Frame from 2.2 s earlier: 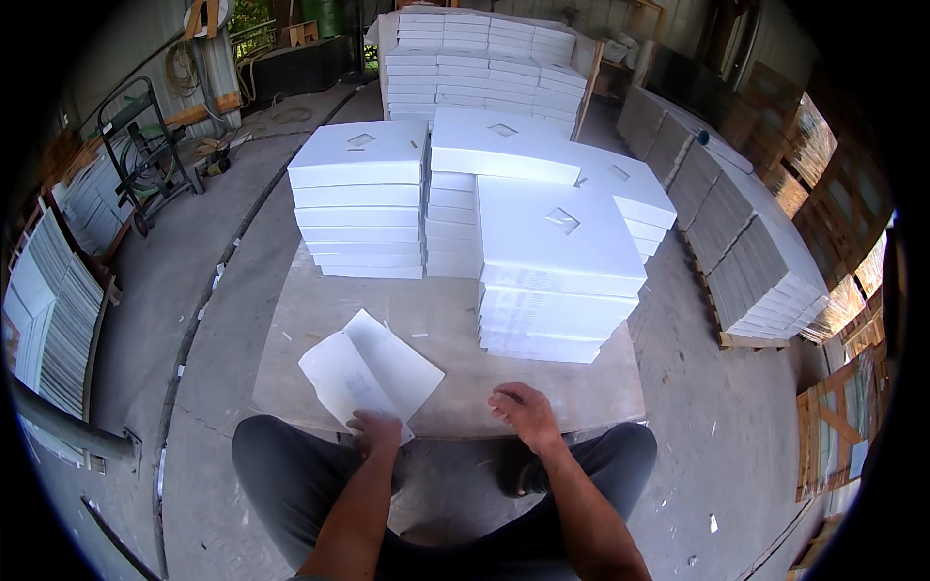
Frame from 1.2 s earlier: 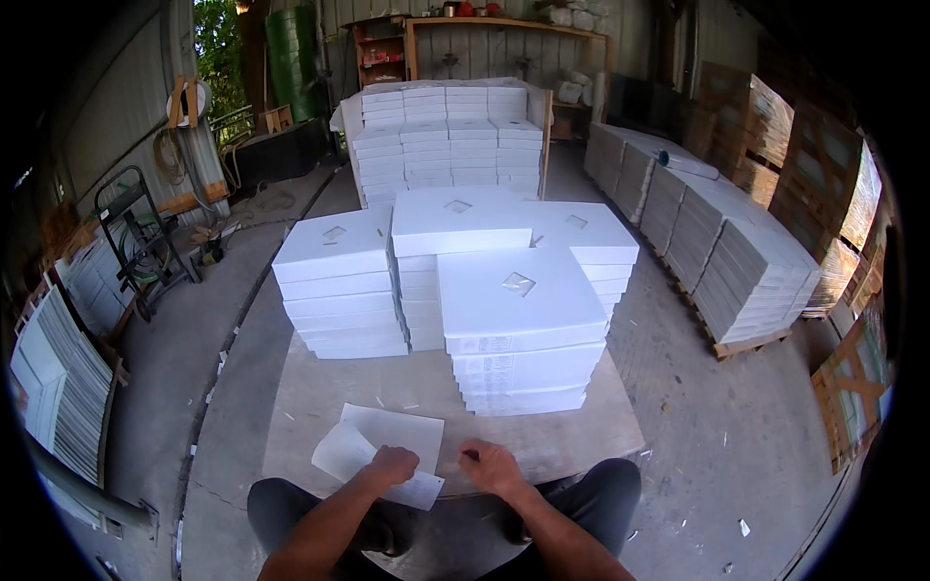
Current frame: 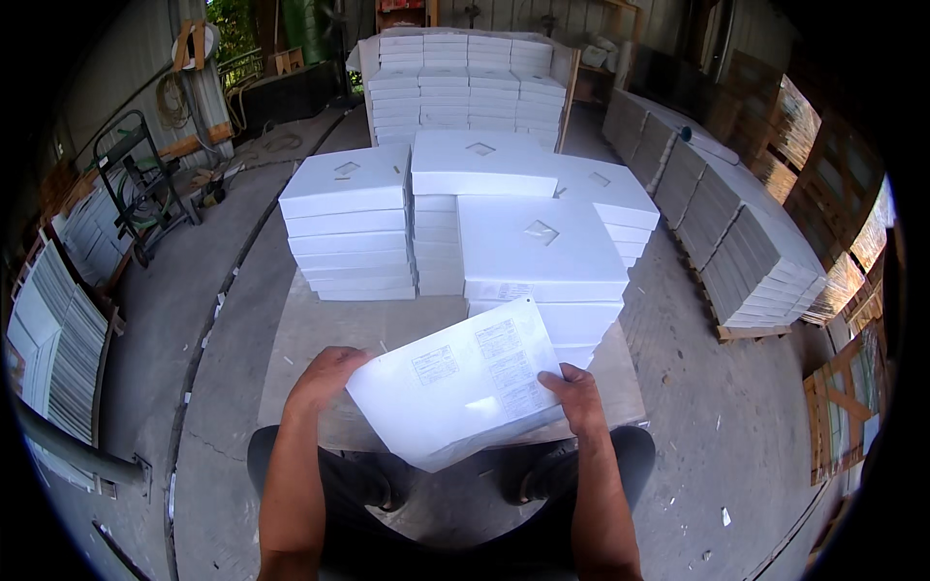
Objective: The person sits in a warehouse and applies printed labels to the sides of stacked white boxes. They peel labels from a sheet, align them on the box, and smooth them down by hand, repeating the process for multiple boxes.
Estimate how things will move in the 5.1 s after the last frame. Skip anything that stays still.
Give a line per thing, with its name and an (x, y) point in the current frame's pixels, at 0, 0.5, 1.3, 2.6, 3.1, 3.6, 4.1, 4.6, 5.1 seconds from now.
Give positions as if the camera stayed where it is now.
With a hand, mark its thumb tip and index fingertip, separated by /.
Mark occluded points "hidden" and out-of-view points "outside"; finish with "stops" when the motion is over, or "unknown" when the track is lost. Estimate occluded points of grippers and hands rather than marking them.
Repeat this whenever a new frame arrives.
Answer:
white label backing sheet: (456, 385) (457, 372) (443, 376) (449, 402) (469, 393) (449, 420) (446, 432) (483, 408) (468, 415)
printed adhesive label: (434, 365) (442, 346) (431, 342) (449, 373) (461, 374) hidden hidden hidden hidden
left hand: (369, 352)/(372, 364) (356, 341)/(361, 346) (343, 328)/(349, 329) (375, 344)/(380, 349) (403, 359)/(403, 361) (453, 378)/(452, 373) (436, 353)/(429, 341) (481, 411)/(473, 387) (465, 409)/(460, 400)
right hand: (543, 374)/(539, 371) (548, 370)/(544, 366) (532, 378)/(529, 369) (536, 379)/(553, 356) (543, 377)/(568, 350) (464, 428)/(466, 413) (466, 423)/(458, 418) (496, 398)/(487, 385) (512, 382)/(522, 365)

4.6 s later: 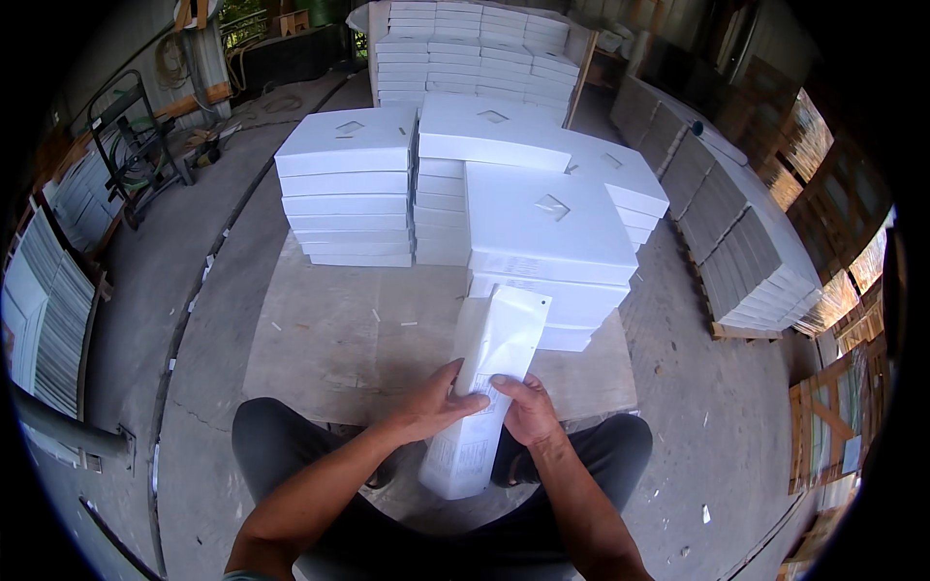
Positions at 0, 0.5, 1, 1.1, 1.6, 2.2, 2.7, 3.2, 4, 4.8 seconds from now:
white label backing sheet: (482, 389) (465, 394) (462, 429) (459, 438) (470, 443) (462, 432) (459, 430) (457, 433) (471, 389) (482, 407)
left hand: (481, 393)/(472, 366) (462, 388)/(456, 378) (465, 419)/(469, 409) (463, 424)/(466, 414) (456, 400)/(463, 401) (452, 370)/(455, 386) (454, 370)/(449, 390) (447, 368)/(442, 387) (445, 357)/(445, 375) (474, 389)/(475, 357)
right hand: (498, 379)/(488, 364) (516, 363)/(526, 346) (473, 399)/(470, 372) (469, 405)/(465, 378) (465, 406)/(467, 374) (463, 411)/(468, 376) (460, 408)/(460, 385) (456, 407)/(457, 389) (473, 386)/(480, 372) (497, 375)/(486, 368)

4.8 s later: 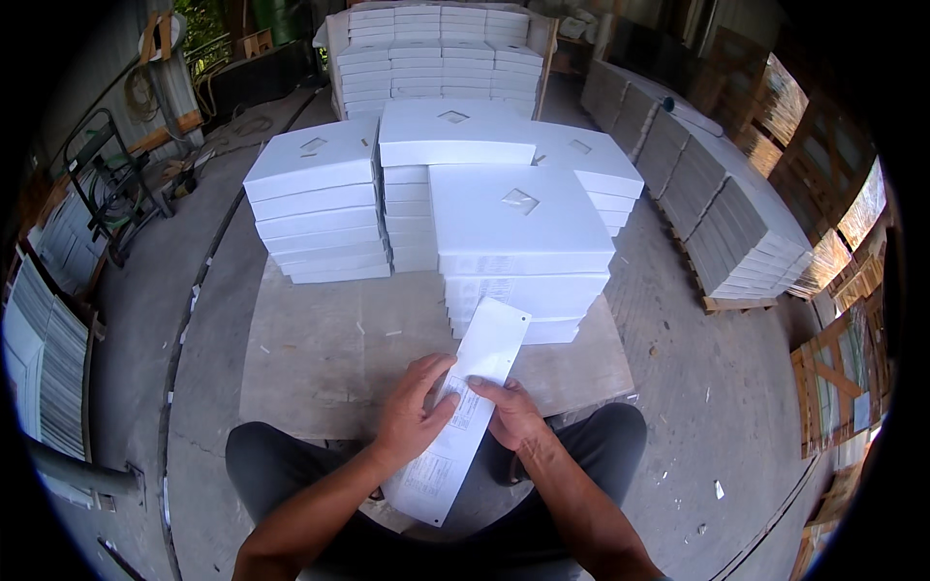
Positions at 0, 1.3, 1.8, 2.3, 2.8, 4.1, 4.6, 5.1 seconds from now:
white label backing sheet: (462, 411) (470, 402) (467, 408) (468, 413) (460, 437) (445, 434) (437, 403) (440, 391)
printed adhesive label: hidden hidden hidden hidden hidden (457, 414) (457, 399) (461, 391)
left hand: (452, 394)/(449, 361) (455, 393)/(448, 373) (453, 392)/(443, 378) (445, 380)/(440, 364) (441, 391)/(429, 343) (402, 387)/(413, 383) (400, 371)/(408, 368) (405, 374)/(413, 373)
right hand: (474, 378)/(463, 371) (485, 367)/(471, 371) (481, 367)/(468, 371) (468, 385)/(459, 379) (459, 414)/(447, 403) (477, 388)/(479, 379) (442, 408)/(458, 385) (449, 401)/(460, 387)

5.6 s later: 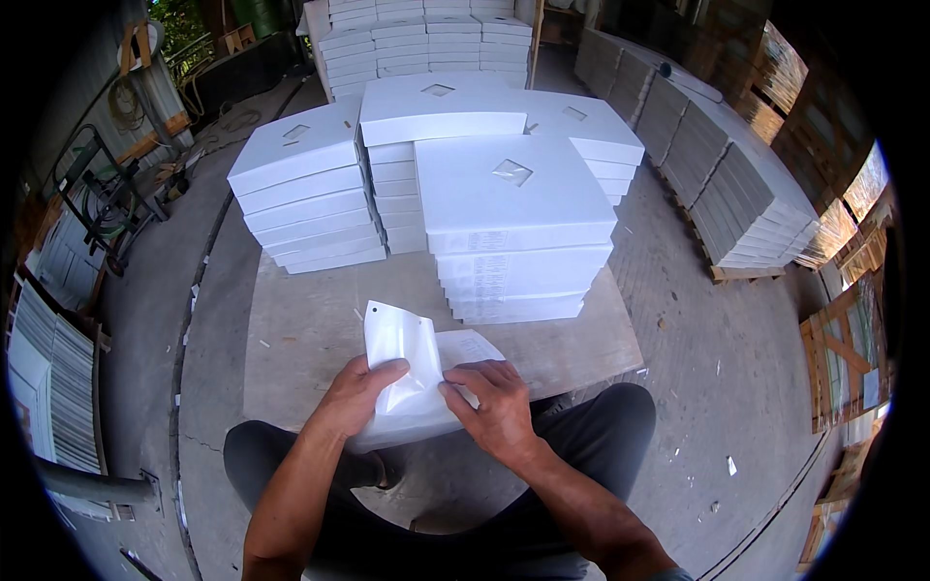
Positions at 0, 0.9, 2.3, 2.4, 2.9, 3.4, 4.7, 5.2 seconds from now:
white label backing sheet: (424, 385) (431, 407) (440, 413) (441, 414) (413, 437) (389, 446) (327, 376) (338, 352)
printed adhesive label: (458, 385) (455, 388) (409, 459) (413, 470) (373, 498) (366, 467) (385, 345) (366, 346)
left hand: (401, 363)/(409, 363) (394, 369)/(404, 362) (374, 414)/(388, 398) (367, 415)/(380, 398) (343, 432)/(349, 413) (314, 434)/(315, 421) (251, 306)/(251, 307) (231, 330)/(228, 336)
right hand: (450, 386)/(453, 375) (460, 385)/(449, 368) (438, 464)/(420, 461) (435, 468)/(422, 469) (396, 492)/(379, 503) (398, 461)/(389, 467) (402, 329)/(407, 325) (377, 326)/(382, 325)

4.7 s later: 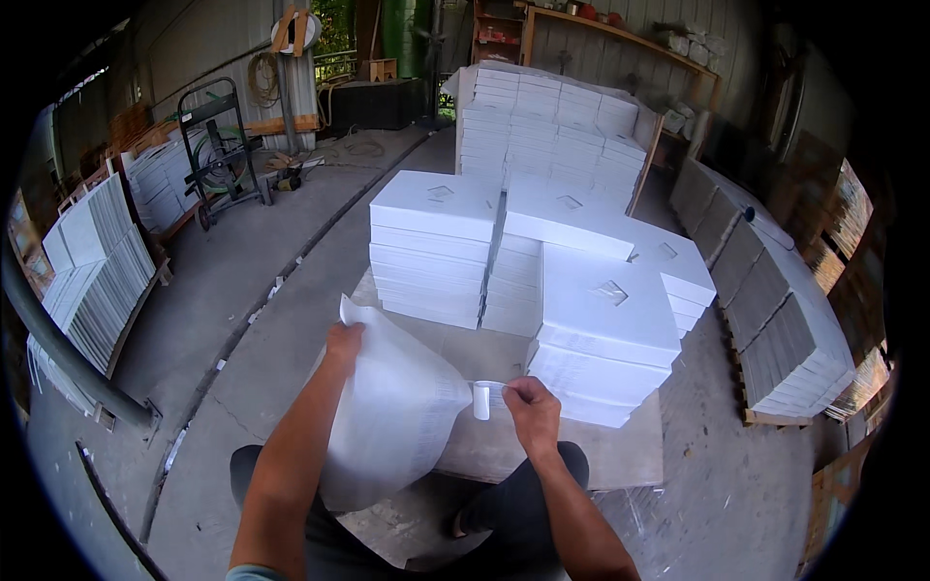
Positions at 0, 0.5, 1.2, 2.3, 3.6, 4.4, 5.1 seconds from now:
white label backing sheet: (389, 410) (409, 394) stops
printed adhesive label: (488, 398) (456, 388) (430, 419) (438, 376) (386, 293) (354, 275) (379, 222)
small wooden stool: hidden (410, 528) (409, 539) (401, 472) hidden (367, 508) (367, 508)
left hand: (362, 324)/(358, 325) (323, 335)/(316, 338) (344, 529)/(342, 534) (362, 378)/(362, 384) (232, 350)/(236, 357) (357, 285)/(356, 289) (374, 225)/(372, 227)
right hand: (507, 390)/(510, 388) (480, 382)/(483, 382) (444, 406)/(447, 402) (461, 384)/(466, 383) (419, 295)/(433, 286) (377, 276)/(387, 277) (407, 224)/(411, 227)

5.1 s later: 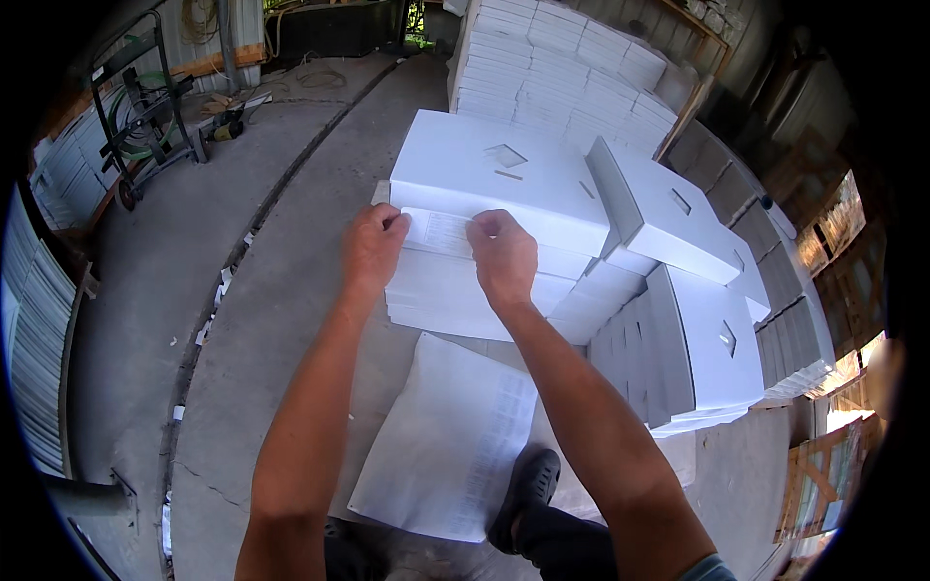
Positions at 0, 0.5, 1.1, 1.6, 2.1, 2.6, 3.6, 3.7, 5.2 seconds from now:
white label backing sheet: (446, 439) (446, 439) (446, 439) (446, 439) (446, 439) (451, 439) (424, 466) (422, 476) (431, 381)
printed adhesive label: (436, 232) (434, 208) (429, 203) (437, 204) stops
left hand: (401, 218)/(394, 220) (407, 199)/(398, 200) (414, 197)/(393, 199) (412, 205)/(391, 211) (400, 263)/(385, 280) (413, 418)/(386, 405) (364, 447)/(369, 425) (346, 460)/(353, 434) (346, 452)/(335, 450)
right hand: (475, 226)/(477, 228) (471, 209)/(477, 208) (464, 208)/(474, 202) (498, 192)/(516, 195) (497, 209)/(491, 212) (514, 362)/(519, 365) (539, 374)/(546, 371) (544, 374)/(558, 377) (582, 397)/(559, 376)

